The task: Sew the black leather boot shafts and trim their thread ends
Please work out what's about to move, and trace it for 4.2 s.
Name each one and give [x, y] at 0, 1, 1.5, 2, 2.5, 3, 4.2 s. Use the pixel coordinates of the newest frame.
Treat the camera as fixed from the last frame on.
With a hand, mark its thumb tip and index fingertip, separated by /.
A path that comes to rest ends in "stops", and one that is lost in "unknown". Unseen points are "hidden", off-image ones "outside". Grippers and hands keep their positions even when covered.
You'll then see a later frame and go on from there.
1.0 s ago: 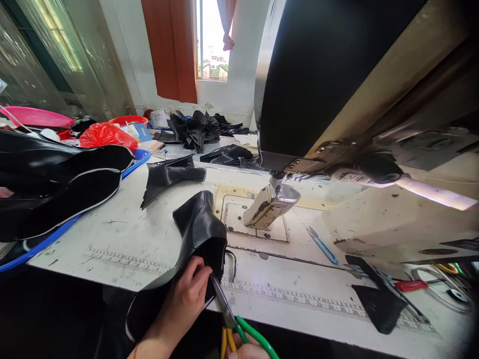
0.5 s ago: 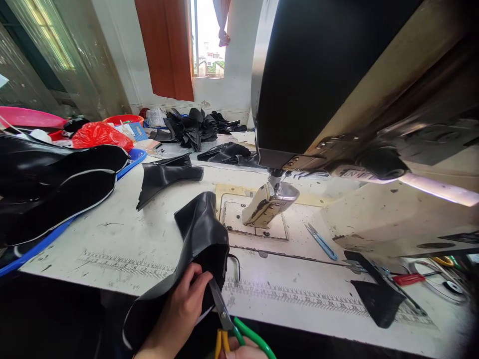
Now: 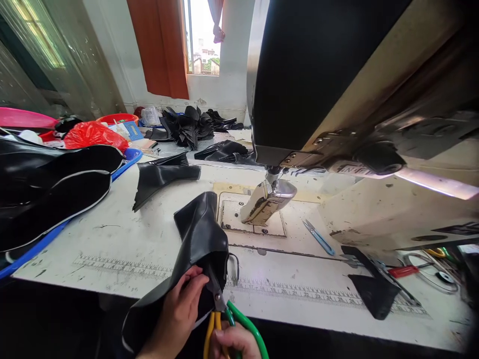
scissors with green and yellow handles: [220, 305] [216, 304] [214, 309] [211, 303] [210, 305] [250, 311] [242, 313]
black leather boot shaft: [198, 247] [190, 245] [187, 244] [189, 256] [185, 258] [200, 257] [199, 254]
left hand: [196, 283]/[206, 278] [192, 277]/[202, 281] [190, 277]/[201, 281] [186, 296]/[195, 300] [181, 289]/[188, 290] [200, 274]/[212, 267] [197, 276]/[202, 267]
right hand: [219, 327]/[216, 353] [219, 332]/[213, 357] [211, 337]/[210, 354] [208, 324]/[203, 355] [213, 325]/[204, 354] [248, 318]/outside [245, 317]/outside

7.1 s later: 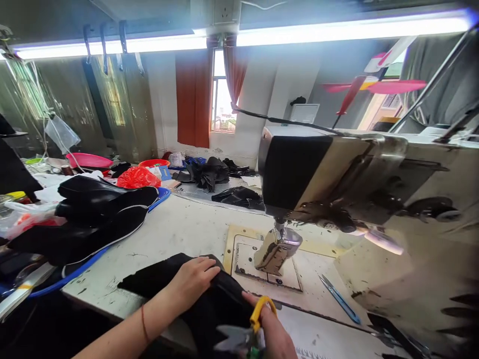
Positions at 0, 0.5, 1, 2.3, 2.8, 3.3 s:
scissors with green and yellow handles: [253, 337] [284, 315] [318, 342] outside outside [304, 357]
black leather boot shaft: [198, 299] [212, 351] outside outside outside outside
left hand: [212, 278]/[219, 273] [218, 303]/[206, 320] [267, 346]/[267, 338] [248, 335]/[250, 339] [250, 331]/[251, 336] [249, 331]/[251, 337]
right hand: [242, 321]/[246, 293] [266, 306]/[277, 316] [321, 350]/[319, 341] outside [326, 356]/outside [319, 356]/[319, 358]

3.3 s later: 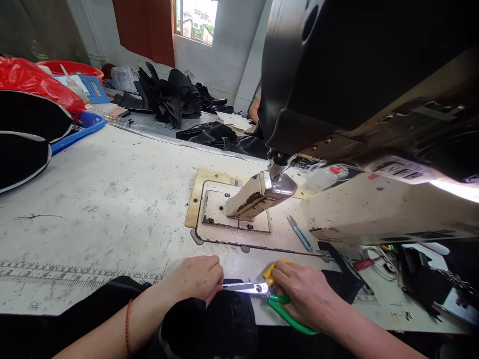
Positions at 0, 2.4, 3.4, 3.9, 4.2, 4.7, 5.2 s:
scissors with green and yellow handles: [266, 289] [195, 287] [249, 344] [300, 291] [287, 273] [278, 270] [274, 274]
black leather boot shaft: [191, 321] [139, 328] [195, 255] [183, 257] stops
left hand: [215, 284]/[217, 287] [185, 230]/[186, 232] [228, 309]/[232, 314] [250, 308]/[238, 282] [242, 290]/[242, 289] [240, 286]/[239, 290] [242, 286]/[239, 292]
right hand: [280, 287]/[280, 289] [190, 289]/[173, 326] [262, 307]/[254, 320] [317, 287]/[309, 283] [302, 273]/[295, 266] [289, 265]/[290, 264] [285, 268]/[284, 266]

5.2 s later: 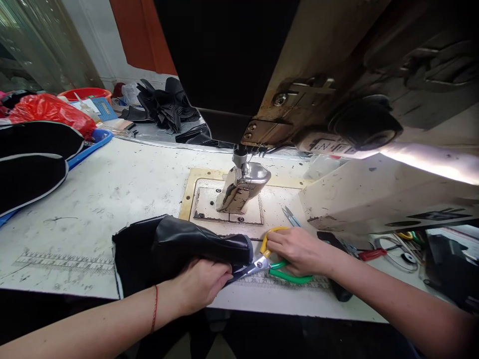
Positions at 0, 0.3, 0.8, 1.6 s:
scissors with green and yellow handles: [263, 263] [257, 270] [246, 283] [229, 291]
left hand: [227, 274]/[226, 280] [228, 273]/[228, 279] [228, 275]/[227, 282] [129, 293]/[116, 274]
right hand: [274, 258]/[274, 255] [274, 260]/[268, 258] [258, 270]/[254, 269] [245, 301]/[242, 296]

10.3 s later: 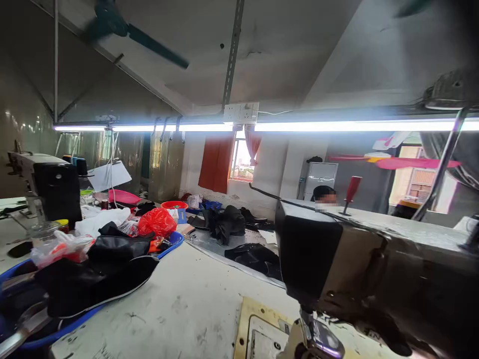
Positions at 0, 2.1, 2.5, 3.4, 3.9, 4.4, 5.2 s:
thin black leather strip: hidden hidden hidden hidden outside outside [249, 356]

